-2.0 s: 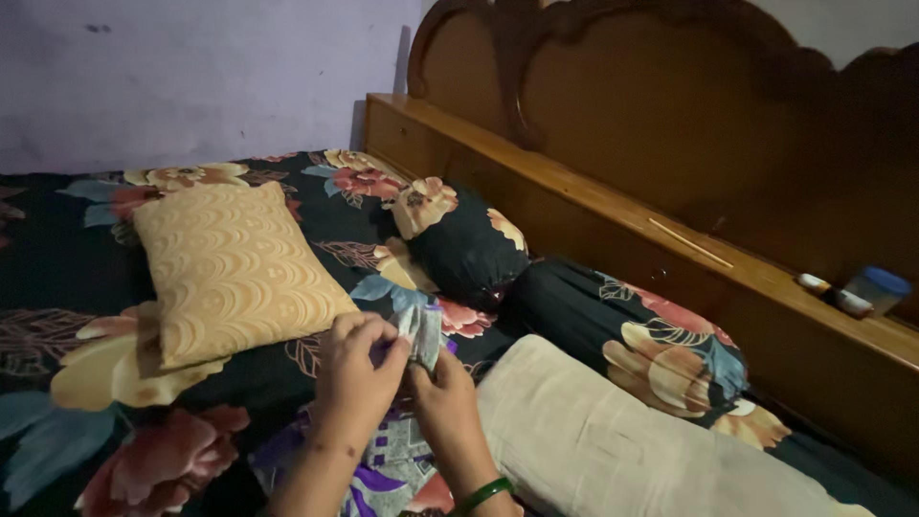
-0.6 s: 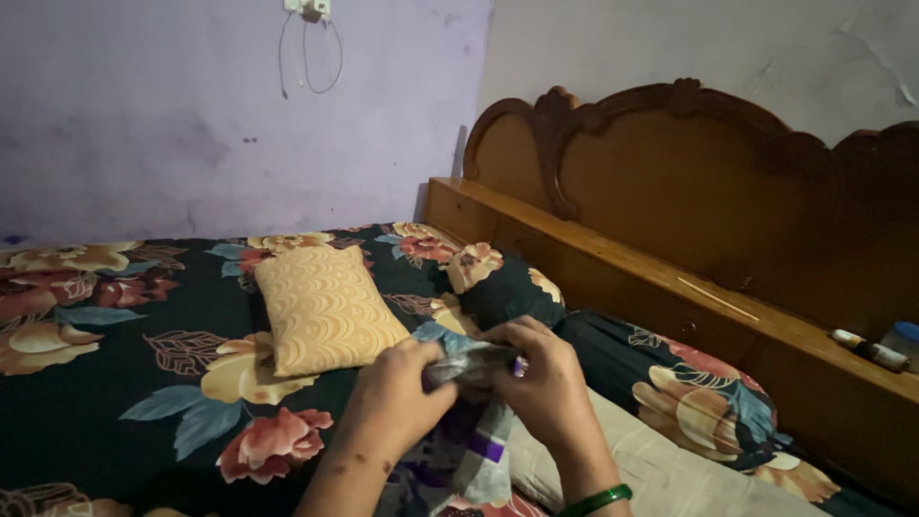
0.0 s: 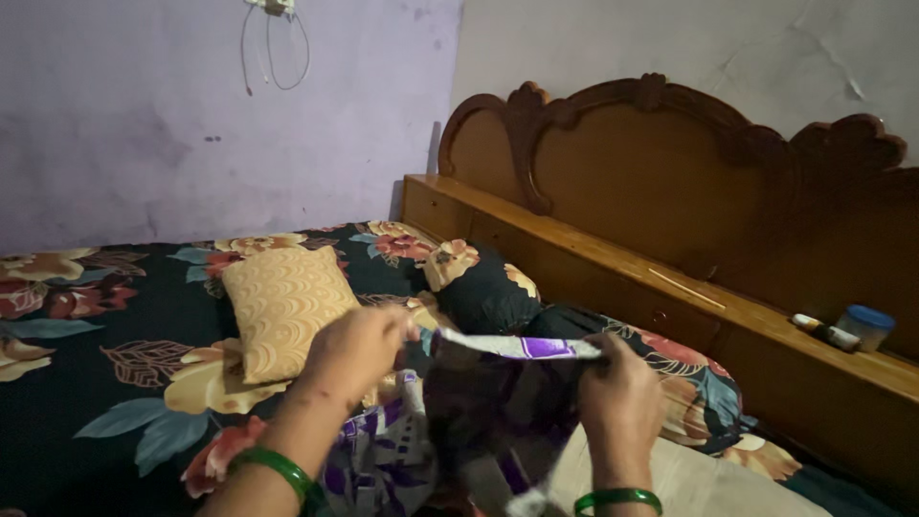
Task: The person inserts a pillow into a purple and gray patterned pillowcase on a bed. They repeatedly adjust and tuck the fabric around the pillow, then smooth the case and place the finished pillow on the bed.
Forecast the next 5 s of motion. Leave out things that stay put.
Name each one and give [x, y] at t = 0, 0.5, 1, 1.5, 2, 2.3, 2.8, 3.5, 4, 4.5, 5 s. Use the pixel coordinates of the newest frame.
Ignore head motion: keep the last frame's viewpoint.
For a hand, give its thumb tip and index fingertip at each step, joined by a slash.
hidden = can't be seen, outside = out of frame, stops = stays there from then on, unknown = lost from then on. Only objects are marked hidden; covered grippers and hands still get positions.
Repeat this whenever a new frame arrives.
purple and gray patterned pillowcase: [505, 409] [459, 476] [444, 476] [483, 368] [478, 369] [485, 438] [496, 422] [444, 400] [447, 400] [527, 395] [484, 391]
left hand: [404, 329]/[412, 331] [478, 375]/[488, 372] [450, 440]/[455, 429] [499, 301]/[492, 280] [489, 284]/[483, 219] [497, 424]/[452, 414] [502, 372]/[506, 357] [408, 298]/[427, 293] [451, 311]/[471, 303] [492, 473]/[502, 363] [455, 337]/[463, 322]
right hand: [600, 366]/[592, 341] [486, 408]/[481, 402] [472, 488]/[479, 483] [458, 448]/[474, 412] [522, 387]/[510, 385] [524, 379]/[515, 380] [536, 370]/[550, 336] [521, 437]/[521, 429] [517, 398]/[524, 370] [555, 377]/[528, 372] [547, 383]/[522, 380]

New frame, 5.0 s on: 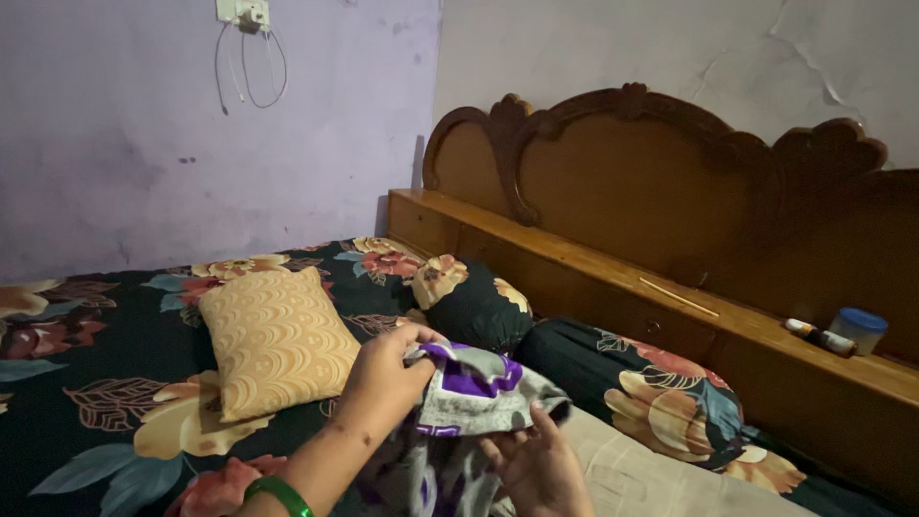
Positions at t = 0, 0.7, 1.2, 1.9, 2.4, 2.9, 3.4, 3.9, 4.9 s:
purple and gray patterned pillowcase: [467, 416] [455, 414] [445, 362] [418, 422] [405, 284] [411, 425] [391, 198] [389, 452] [389, 412]
left hand: [432, 361]/[440, 344] [431, 336]/[461, 367] [381, 259]/[436, 261] [361, 339]/[364, 345] [269, 245]/[266, 257] [336, 368]/[336, 400] [197, 178]/[249, 179] [292, 514]/outside [317, 493]/[305, 478]
right hand: [535, 403]/[508, 400] [526, 381]/[499, 364] [441, 439]/[474, 402] [481, 368]/[471, 371] [506, 221]/[487, 206] [456, 324]/[450, 323] [519, 202]/[510, 189] [484, 504]/[487, 498] [401, 492]/[384, 472]

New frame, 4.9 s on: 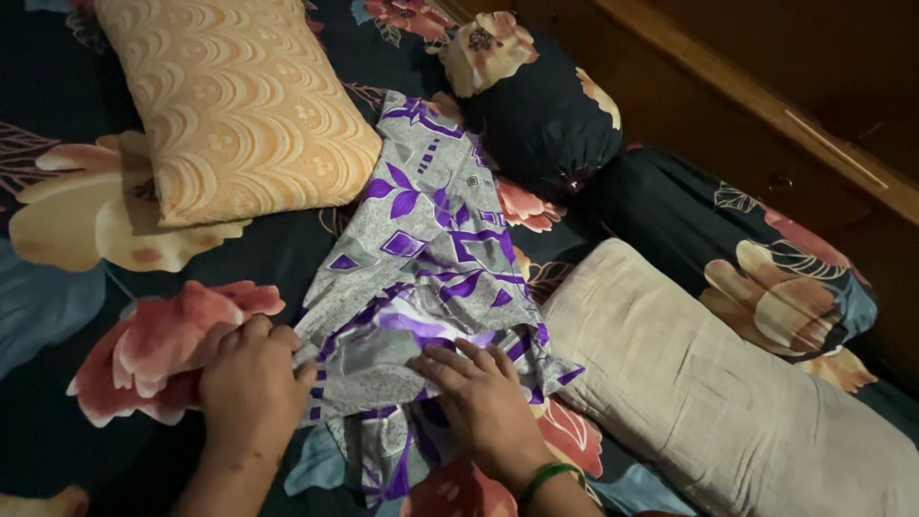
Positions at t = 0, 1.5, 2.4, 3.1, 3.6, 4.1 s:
purple and gray patterned pillowcase: [424, 273] [446, 320] [485, 330] [463, 316] [492, 299] [513, 312]
off-white bare pillow: [718, 402] outside [702, 498] [700, 480] outside outside
left hand: [312, 368]/[292, 348] [446, 333]/[436, 330] [498, 393]/[508, 372] [469, 396]/[472, 392] [507, 353]/[544, 317] [548, 378]/[563, 356]
right hand: [441, 393]/[416, 361] [795, 408]/[825, 352] [564, 405]/[558, 350] [546, 404]/[569, 363] [600, 473]/[594, 394] [570, 472]/[584, 372]

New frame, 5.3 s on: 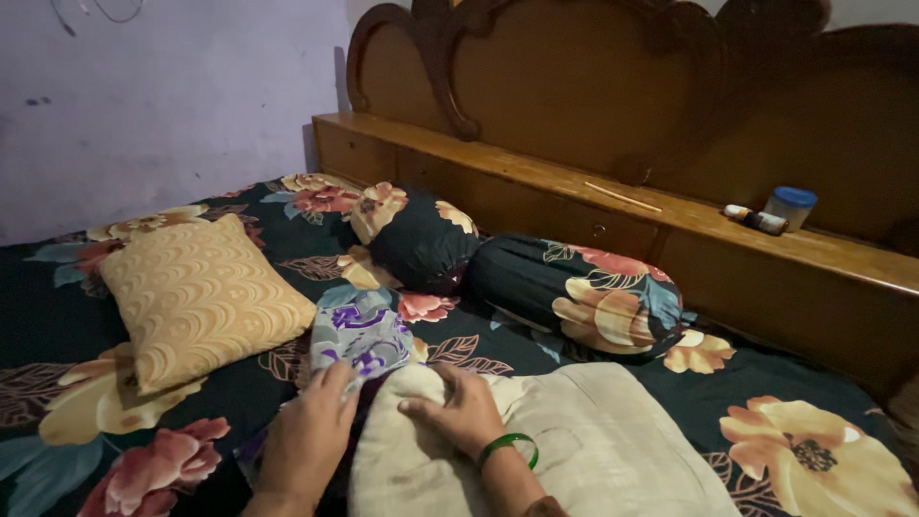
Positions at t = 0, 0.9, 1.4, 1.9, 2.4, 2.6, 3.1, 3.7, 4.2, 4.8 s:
purple and gray patterned pillowcase: [347, 352] [342, 342] [333, 346] [343, 368] [338, 386] [334, 393] [329, 403] [340, 378] [337, 387] [345, 352]
off-white bare pillow: [538, 445] [535, 440] [533, 433] [536, 441] [547, 445] [547, 452] [550, 470] [557, 461] [566, 455] [551, 445]
left hand: [357, 391]/[347, 377] [377, 370]/[373, 365] [412, 327]/[409, 327] [373, 418]/[370, 392] [382, 450]/[376, 424] [384, 470]/[376, 452] [371, 484]/[366, 472] [352, 418]/[349, 405] [313, 429]/[309, 414] [375, 392]/[375, 377]
right hand: [401, 407]/[413, 372] [399, 415]/[412, 363] [392, 416]/[423, 346] [414, 390]/[432, 362] [428, 365]/[451, 344] [428, 372]/[437, 346] outside/[387, 514] [412, 459]/[435, 402] [447, 430]/[458, 376] [399, 422]/[417, 385]

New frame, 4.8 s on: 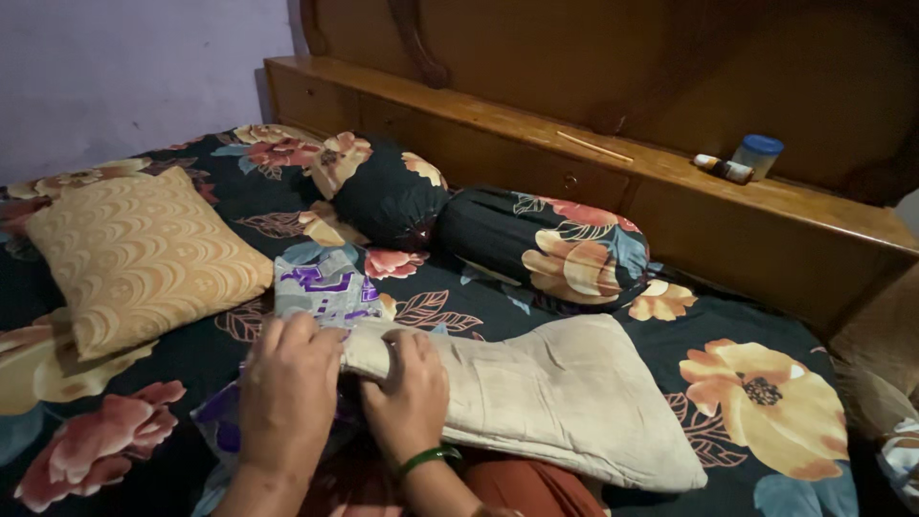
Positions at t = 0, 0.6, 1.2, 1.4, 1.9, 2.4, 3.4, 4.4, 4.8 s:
purple and gray patterned pillowcase: [309, 309] [312, 326] [307, 357] [304, 350] [310, 364] [309, 339] [304, 342] [182, 395] [218, 354]
off-white bare pillow: [524, 395] [508, 396] [512, 404] [512, 405] [521, 400] [525, 402] [524, 408] [492, 364] [562, 373]
left hand: [342, 349]/[342, 334] [327, 370]/[321, 367] [381, 389]/[363, 372] [350, 414]/[311, 394] [397, 388]/[393, 397] [378, 374]/[365, 342] [379, 403]/[366, 362] [303, 232]/[279, 218] [339, 184]/[340, 176]
right hand: [370, 379]/[388, 341] [354, 418]/[365, 391] [377, 411]/[372, 402] [392, 400]/[402, 366] [399, 401]/[406, 366] [395, 375]/[415, 333] [402, 374]/[422, 345] [368, 304]/[413, 282] [386, 285]/[425, 264]

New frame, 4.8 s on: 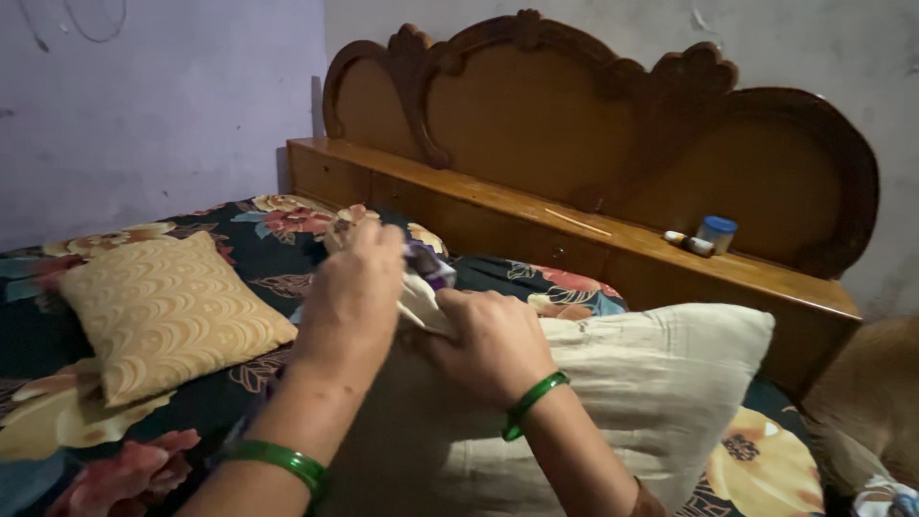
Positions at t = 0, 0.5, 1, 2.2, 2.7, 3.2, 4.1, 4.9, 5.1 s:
purple and gray patterned pillowcase: [287, 395] [318, 378] [342, 374] [284, 466] [277, 438] [309, 393] [227, 474] [250, 457] [250, 454]
off-white bare pillow: [560, 416] [544, 426] [524, 432] [492, 465] [487, 463] [508, 472] [465, 475] stops
left hand: [388, 263]/[389, 257] [454, 323]/[439, 279] [475, 361]/[466, 346] [318, 497]/[310, 497] [313, 457]/[309, 470] [435, 373]/[426, 383] [317, 431]/[306, 435] [304, 458]/[289, 448] [307, 464]/[293, 447]
right hand: [419, 342]/[449, 326] [475, 311]/[485, 301] [484, 320]/[496, 320] outside/[358, 489] [377, 448]/[390, 448] [410, 387]/[413, 387] [337, 470]/[336, 455] [349, 453]/[364, 452] [352, 455]/[376, 438]

